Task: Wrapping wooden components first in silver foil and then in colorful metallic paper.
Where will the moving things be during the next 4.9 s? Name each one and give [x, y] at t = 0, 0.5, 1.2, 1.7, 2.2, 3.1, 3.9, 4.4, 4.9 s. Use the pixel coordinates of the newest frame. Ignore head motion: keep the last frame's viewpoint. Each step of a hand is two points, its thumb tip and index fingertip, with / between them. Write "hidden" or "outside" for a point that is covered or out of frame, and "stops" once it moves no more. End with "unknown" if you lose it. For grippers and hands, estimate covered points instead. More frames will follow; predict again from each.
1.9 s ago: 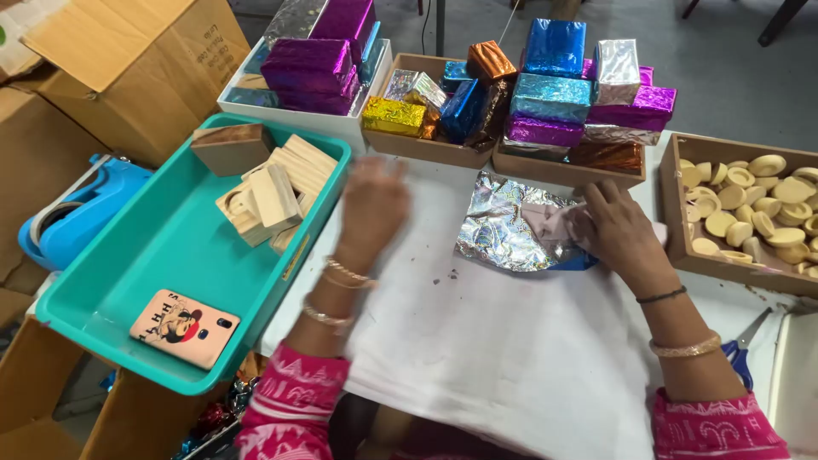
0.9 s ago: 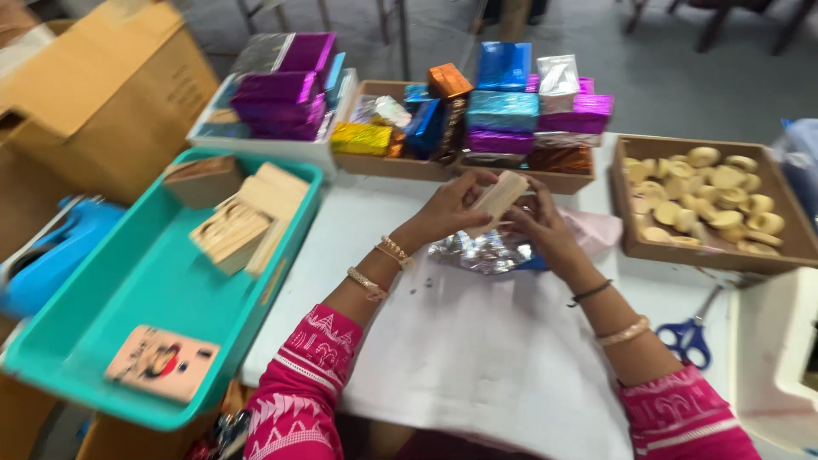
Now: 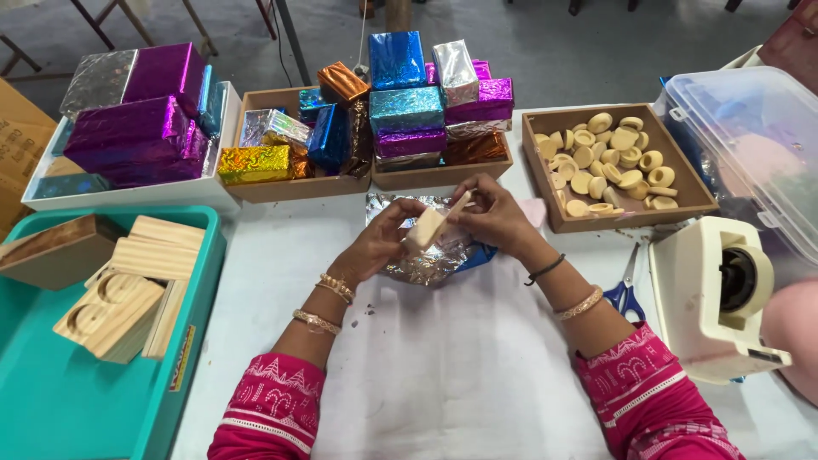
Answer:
wooden box with swivel lid: [429, 227] [424, 218] [425, 262] [430, 267] [439, 263] [437, 262] [433, 265] stops
left hand: [407, 253]/[423, 208] [406, 211]/[411, 196] [429, 245]/[433, 230] [436, 250]/[433, 234] [438, 246]/[441, 235] [438, 247]/[427, 239] [426, 244]/[420, 235] [419, 239]/[433, 230] [420, 248]/[431, 232]
right hand: [452, 220]/[456, 194] [460, 210]/[479, 214] [443, 326]/[431, 329] [578, 173]/[587, 166] [551, 168]/[553, 153] [457, 246]/[452, 235] stops

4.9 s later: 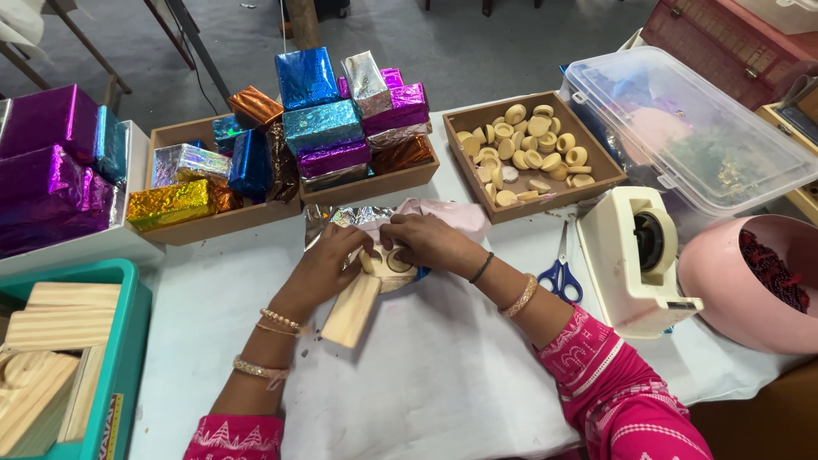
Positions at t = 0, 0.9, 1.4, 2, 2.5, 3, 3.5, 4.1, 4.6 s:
small round wooden cup: hidden hidden hidden [492, 141] [368, 257] stops
left hand: [362, 266]/[369, 247] [378, 255]/[373, 245] [369, 246]/[366, 241] [360, 242]/[359, 233] [350, 236]/[350, 224] [351, 236]/[353, 229] stops
right hand: [397, 257]/[392, 247] [517, 151]/[527, 150] [531, 161]/[526, 148] [485, 140]/[491, 133] [368, 256]/[366, 245] [365, 262]/[365, 254] [488, 152]/[496, 150] [540, 157]/[533, 131] [513, 202]/[510, 176]

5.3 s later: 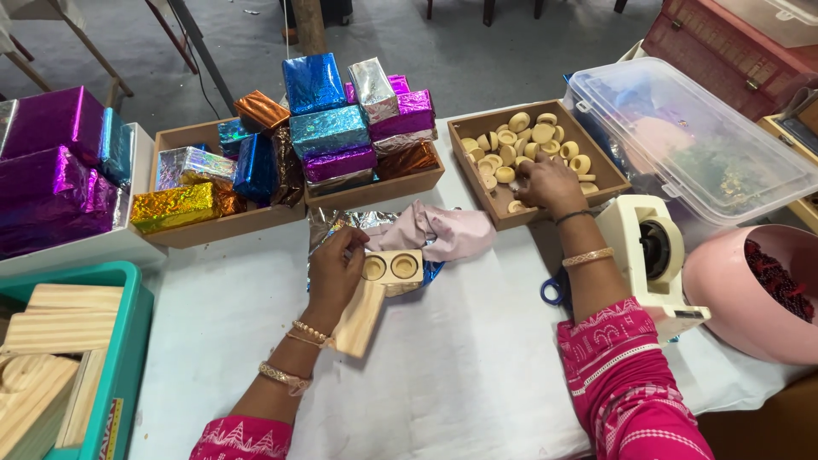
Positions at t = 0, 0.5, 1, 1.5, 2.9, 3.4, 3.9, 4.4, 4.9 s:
small translucent white disc: hidden [499, 157] [404, 266] [405, 265] [407, 256] stops
right hand: [516, 197]/[523, 173] [495, 165]/[511, 151] [417, 280]/[396, 263] [413, 278]/[396, 256] [531, 135]/[526, 134] [526, 129]/[527, 126] [533, 121]/[521, 122] [539, 122]/[540, 125] [554, 110]/[557, 112]

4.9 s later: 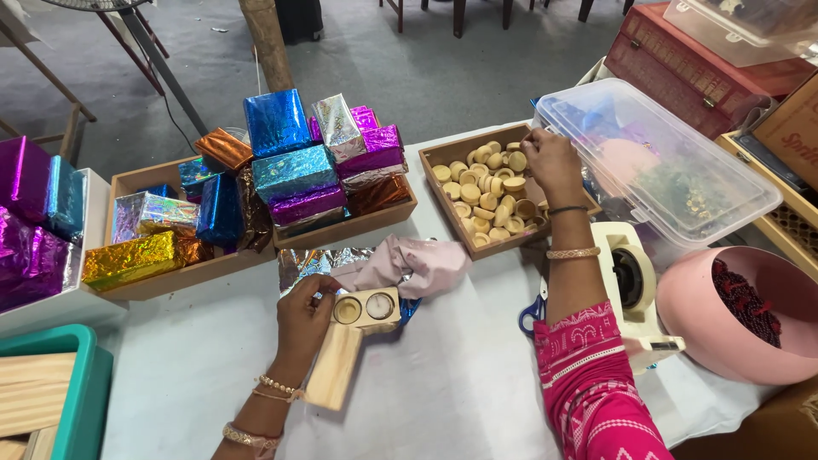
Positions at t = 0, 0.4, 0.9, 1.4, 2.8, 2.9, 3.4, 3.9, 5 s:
left hand: [330, 291]/[334, 286] [330, 291]/[335, 286] [330, 290]/[336, 285] [329, 290]/[334, 283] [351, 310]/[347, 306] [354, 312]/[350, 305] [377, 333]/[369, 299] [377, 330]/[368, 302] [368, 320]/[358, 297]
right hand: [524, 142]/[528, 143] [523, 137]/[517, 143] [527, 148]/[515, 137] [507, 146]/[509, 134] [381, 315]/[370, 298] [379, 312]/[370, 299] [381, 312]/[379, 296] [382, 304]/[380, 293] [380, 290]/[376, 274]

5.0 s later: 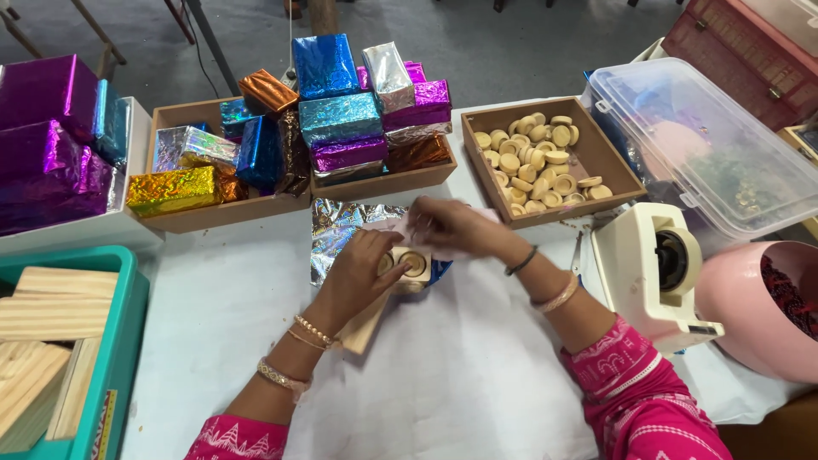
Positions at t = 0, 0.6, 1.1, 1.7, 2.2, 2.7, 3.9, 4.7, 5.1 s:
wooden box with swivel lid: [394, 277] [386, 278] [389, 275] [408, 283] [404, 262] [396, 266] [390, 264] [389, 250] [392, 244]
blue and silver foil sheet: [358, 226] [358, 226] [358, 226] [358, 226] [358, 226] [358, 226] [358, 226] [358, 226] [386, 246]
pale pink cloth: [447, 233] [447, 233] [447, 233] [447, 233] [447, 233] [447, 233] [492, 257] [540, 258] [540, 258]
left hand: [406, 266]/[399, 243] [373, 246]/[372, 239] [386, 304]/[364, 257] [396, 312]/[416, 271] [395, 277]/[382, 248] [389, 288]/[382, 238] [380, 286]/[377, 243] [386, 273]/[373, 232] [391, 267]/[375, 226]
right hand: [419, 241]/[416, 224] [447, 231]/[439, 222] [420, 290]/[398, 242] [425, 287]/[399, 243] [433, 290]/[397, 234] [428, 289]/[400, 239] [469, 232]/[504, 235] [414, 224]/[417, 208] [431, 268]/[405, 207]

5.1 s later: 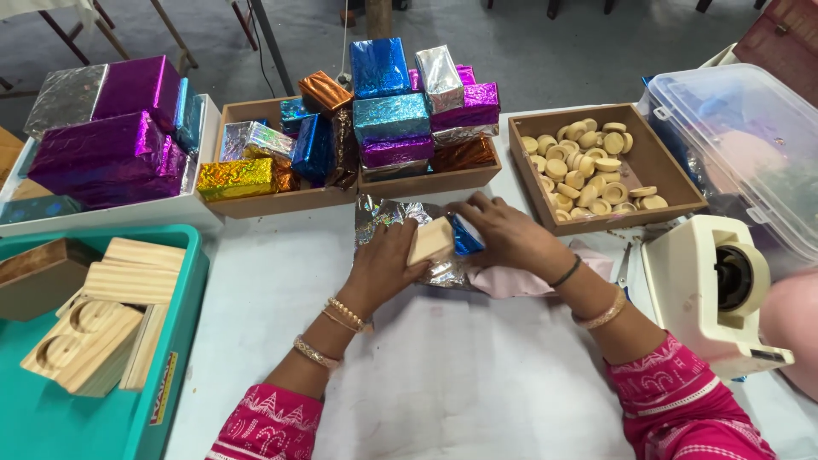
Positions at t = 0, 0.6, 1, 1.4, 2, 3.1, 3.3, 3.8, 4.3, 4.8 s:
wooden box with swivel lid: [431, 241] [425, 248] [433, 248] [418, 256] [436, 271] [433, 274] [431, 265] [429, 256] [432, 251] [438, 245]
left hand: [428, 264]/[415, 224] [421, 277]/[413, 232] [427, 273]/[415, 226] [423, 277]/[408, 245] [443, 285]/[424, 248] [410, 285]/[429, 250] [412, 281]/[427, 242] [407, 271]/[421, 235] [409, 268]/[420, 231] [415, 267]/[410, 224]
right hand: [468, 267]/[445, 206] [492, 272]/[481, 261] [501, 220]/[496, 210] [444, 257]/[450, 240] [441, 222]/[445, 186] [462, 227]/[447, 184] [462, 210]/[457, 184] [462, 235]/[458, 196] [445, 223]/[444, 210] [440, 251]/[439, 235]

